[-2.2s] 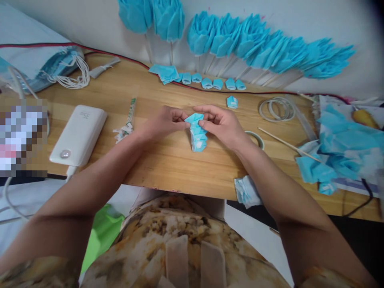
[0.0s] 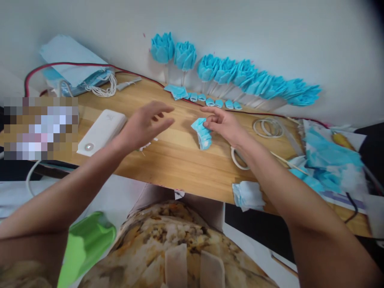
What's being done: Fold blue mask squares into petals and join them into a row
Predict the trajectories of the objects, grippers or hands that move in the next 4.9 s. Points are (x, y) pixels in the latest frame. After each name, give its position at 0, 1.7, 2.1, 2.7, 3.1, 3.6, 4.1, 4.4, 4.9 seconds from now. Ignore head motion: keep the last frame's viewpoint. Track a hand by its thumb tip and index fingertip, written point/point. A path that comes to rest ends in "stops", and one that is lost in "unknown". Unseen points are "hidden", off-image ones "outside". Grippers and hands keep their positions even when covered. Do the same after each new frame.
row of joined blue petals: (202, 133) (186, 119) stops
blue and white mask square: (250, 194) (250, 194) (250, 194) (250, 194) (250, 194) (250, 195) (253, 189) (307, 174) (293, 149)
stack of mask squares: (248, 196) (248, 196) (248, 196) (248, 196) (248, 196) (248, 196) (249, 196) (251, 193) (234, 176)
right hand: (201, 125)/(198, 111) (262, 142)/(253, 134) (253, 153)/(247, 145) (258, 184)/(251, 176) (262, 194)/(258, 191) (251, 176)/(247, 180) (258, 175)/(256, 178) (297, 159)/(297, 167) (287, 125)/(279, 137)

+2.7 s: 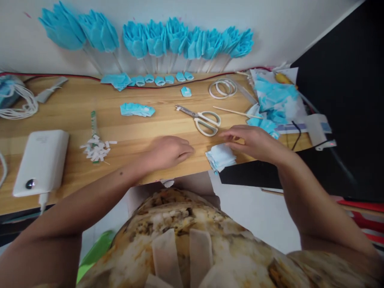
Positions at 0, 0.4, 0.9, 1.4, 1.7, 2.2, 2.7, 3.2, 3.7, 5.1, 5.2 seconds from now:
blue and white mask square: (222, 156) (222, 156) (224, 156) (225, 150) (259, 118) (236, 100) (159, 100) (161, 115) (175, 103) (156, 103) (153, 101)
stack of mask squares: (221, 158) (221, 158) (221, 158) (223, 157) (223, 154) (200, 146) (204, 150) (195, 148) (175, 143) stops
right hand: (224, 144)/(218, 139) (229, 151)/(226, 150) (218, 139)/(217, 144) (223, 136)/(223, 139) (247, 109)/(250, 115) (220, 80)/(223, 94) (160, 85)/(161, 87) (163, 103)/(164, 104) (174, 87)/(173, 97) (204, 122)/(201, 112) (204, 126)/(201, 116)

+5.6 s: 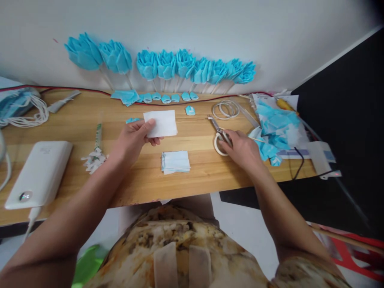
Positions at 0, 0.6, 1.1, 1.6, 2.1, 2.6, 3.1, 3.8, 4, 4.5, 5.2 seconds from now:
blue and white mask square: (161, 124) (160, 123) (161, 124) (161, 125) (162, 125) (162, 126) (165, 127) (172, 136) (172, 133) (180, 121) (166, 126)
wooden stick: (258, 140) (251, 129) (245, 121) (239, 129) stops
left hand: (158, 118)/(158, 135) (157, 119)/(156, 134) (158, 120)/(154, 136) (159, 122)/(157, 135) (158, 122)/(157, 135) (157, 123)/(157, 135) (163, 124)/(161, 137) (164, 134)/(166, 124) (162, 129)/(162, 128) (155, 116)/(156, 131) (163, 125)/(156, 135)
right hand: (222, 141)/(223, 133) (236, 133)/(234, 135) (246, 118)/(246, 107) (229, 118)/(226, 119) (228, 115)/(228, 114) (225, 113)/(225, 112) (174, 122)/(178, 134) (181, 130)/(175, 137) (182, 128)/(177, 133) (190, 121)/(185, 120) (186, 111)/(174, 128)

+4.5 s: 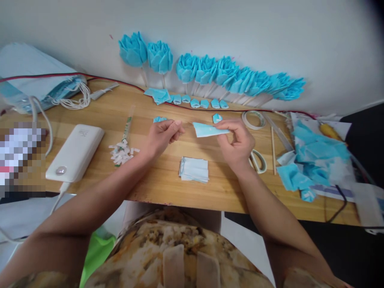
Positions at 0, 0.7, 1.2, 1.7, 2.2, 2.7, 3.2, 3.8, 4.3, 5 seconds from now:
blue and white mask square: (209, 130) (195, 132) (195, 132) (201, 135) (203, 134) (202, 131) (202, 132) (204, 131) stops
left hand: (187, 121)/(183, 135) (194, 132)/(183, 139) (193, 134)/(183, 143) (194, 135)/(185, 144) (192, 130)/(182, 142) (194, 143)/(193, 142) (191, 140)/(191, 142) (191, 137)/(189, 138) (187, 135)/(184, 133) (188, 135)/(193, 136)
right hand: (220, 132)/(216, 130) (220, 121)/(201, 135) (214, 123)/(201, 130) (228, 118)/(197, 138) (204, 136)/(205, 133) (202, 136)/(203, 135) (200, 138)/(201, 139) (201, 135)/(202, 134) (203, 134)/(206, 132) (204, 134)/(204, 134)

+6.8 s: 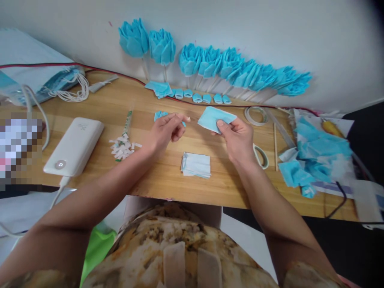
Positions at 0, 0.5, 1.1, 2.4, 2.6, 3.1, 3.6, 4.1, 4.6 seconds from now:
blue and white mask square: (215, 119) (218, 118) (215, 120) (212, 122) (202, 136) (198, 139) stops
left hand: (191, 113)/(186, 123) (167, 98)/(165, 107) (112, 117)/(107, 132) (113, 135)/(118, 140) (114, 136)/(119, 142) (118, 141)/(127, 146) (117, 143)/(128, 145) (118, 143)/(130, 140) (114, 140)/(129, 139)
right hand: (216, 121)/(217, 119) (218, 119)/(218, 116) (215, 121)/(216, 118) (213, 121)/(214, 120) (210, 126)/(212, 127) (155, 143)/(152, 148) (146, 138)/(144, 143) (128, 137)/(132, 139) (126, 135)/(126, 139)

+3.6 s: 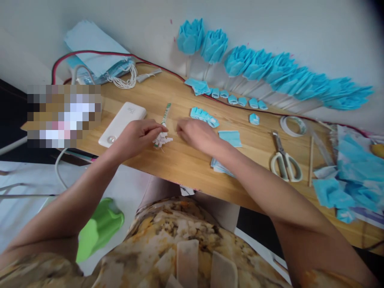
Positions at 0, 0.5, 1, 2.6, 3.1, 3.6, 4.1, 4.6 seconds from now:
blue and white mask square: (230, 138) (230, 138) (230, 138) (230, 138) (230, 138) (230, 138) (240, 127) (235, 126)
smartphone: (70, 121) (70, 121) (70, 121) (79, 111) (83, 114) (95, 123) stops
left hand: (162, 129)/(167, 133) (165, 129)/(170, 129) (162, 126)/(170, 128) (94, 124)/(60, 96) unknown
right hand: (181, 130)/(178, 134) (171, 125)/(174, 128) (170, 123)/(168, 127) (159, 132)/(146, 124) (257, 110)/(256, 94) (243, 132)/(237, 126) (250, 127)/(251, 123) (265, 116)/(252, 106)

